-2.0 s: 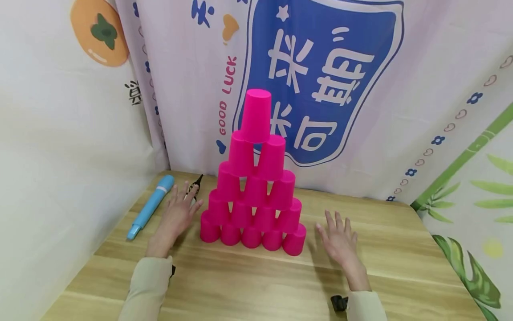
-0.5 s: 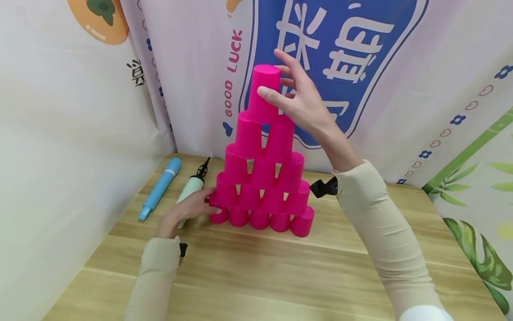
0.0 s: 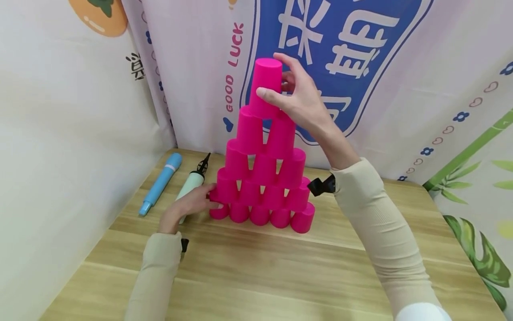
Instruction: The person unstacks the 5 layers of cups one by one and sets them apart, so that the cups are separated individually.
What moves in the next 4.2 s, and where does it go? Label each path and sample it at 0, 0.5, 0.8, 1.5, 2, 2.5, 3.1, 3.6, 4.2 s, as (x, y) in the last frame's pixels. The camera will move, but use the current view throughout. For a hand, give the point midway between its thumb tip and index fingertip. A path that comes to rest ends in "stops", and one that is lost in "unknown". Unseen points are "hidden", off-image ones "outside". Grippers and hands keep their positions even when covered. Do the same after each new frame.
pink plastic cup: (265, 87) (287, 70) (322, 69) (346, 117) (353, 147) (358, 166) (365, 178) (366, 182) (363, 184)
right hand: (262, 74) (289, 56) (325, 59) (342, 107) (347, 139) (354, 160) (361, 174) (362, 175) (359, 179)

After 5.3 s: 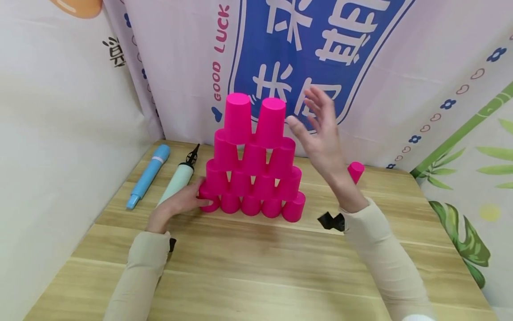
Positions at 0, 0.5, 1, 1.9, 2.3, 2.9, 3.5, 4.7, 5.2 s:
pink plastic cup: (270, 123) (270, 123) (271, 123) (292, 119) (312, 123) (332, 135) (342, 149) (354, 172) (356, 181)
right hand: (294, 105) (265, 114) (265, 116) (288, 114) (308, 117) (328, 127) (339, 141) (352, 166) (353, 176)

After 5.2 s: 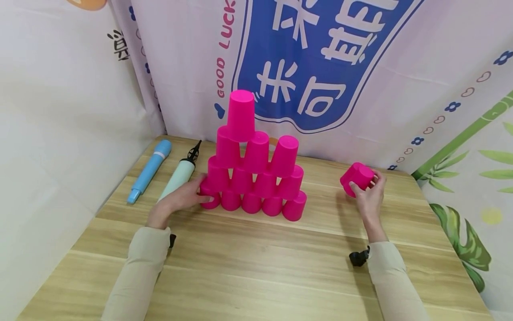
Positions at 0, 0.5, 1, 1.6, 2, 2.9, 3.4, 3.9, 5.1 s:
pink plastic cup: (359, 181) (361, 185) (361, 187) (366, 191) stops
pink plastic cup: (241, 116) (241, 116) (241, 116) (241, 116) (241, 116) (241, 115) (242, 115) (251, 109) (297, 117)
right hand: (355, 176) (357, 179) (357, 181) (359, 168) (339, 138) (239, 98) (234, 104) (244, 101) (291, 108)

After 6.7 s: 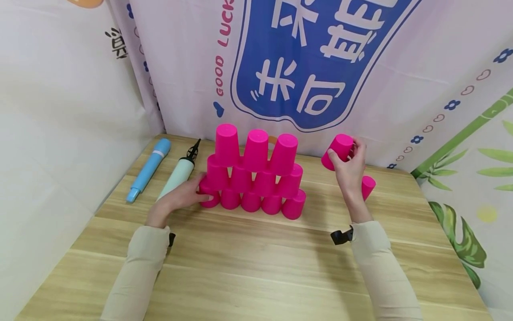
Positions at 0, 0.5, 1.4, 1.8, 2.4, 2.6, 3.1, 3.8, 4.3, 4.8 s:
pink plastic cup: (337, 152) (339, 162) (340, 174) (337, 178) (338, 181) (340, 182) (335, 182) stops
pink plastic cup: (284, 154) (284, 154) (284, 154) (284, 154) (284, 154) (284, 154) (284, 154) (284, 155) (284, 155) (302, 155)
right hand: (333, 143) (335, 154) (335, 167) (335, 171) (335, 175) (336, 175) (339, 160) (279, 142) (280, 146) (295, 146)

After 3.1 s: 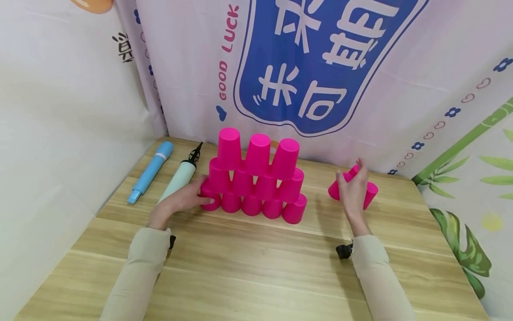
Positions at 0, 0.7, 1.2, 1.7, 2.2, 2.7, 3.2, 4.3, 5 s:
pink plastic cup: (285, 159) (285, 159) (286, 159) (303, 160) (325, 163) (337, 171) (346, 179) (354, 190) (353, 195)
right hand: (340, 165) (281, 146) (282, 150) (297, 150) (322, 154) (335, 162) (343, 171) (350, 182) (350, 187)

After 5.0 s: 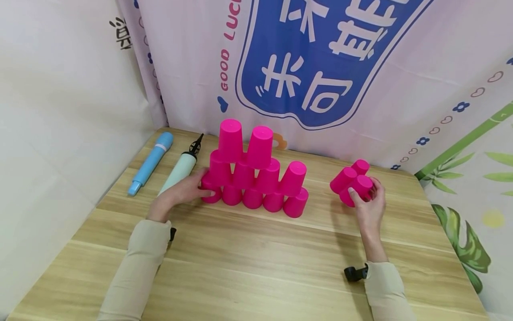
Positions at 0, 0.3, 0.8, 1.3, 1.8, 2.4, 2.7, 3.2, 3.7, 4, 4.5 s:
pink plastic cup: (356, 191) (356, 193) (360, 194) (363, 196) (365, 199) (365, 201) stops
right hand: (353, 182) (353, 184) (358, 185) (361, 187) (363, 190) (362, 193) (363, 194) (362, 195) (364, 193) (373, 180) (324, 147)

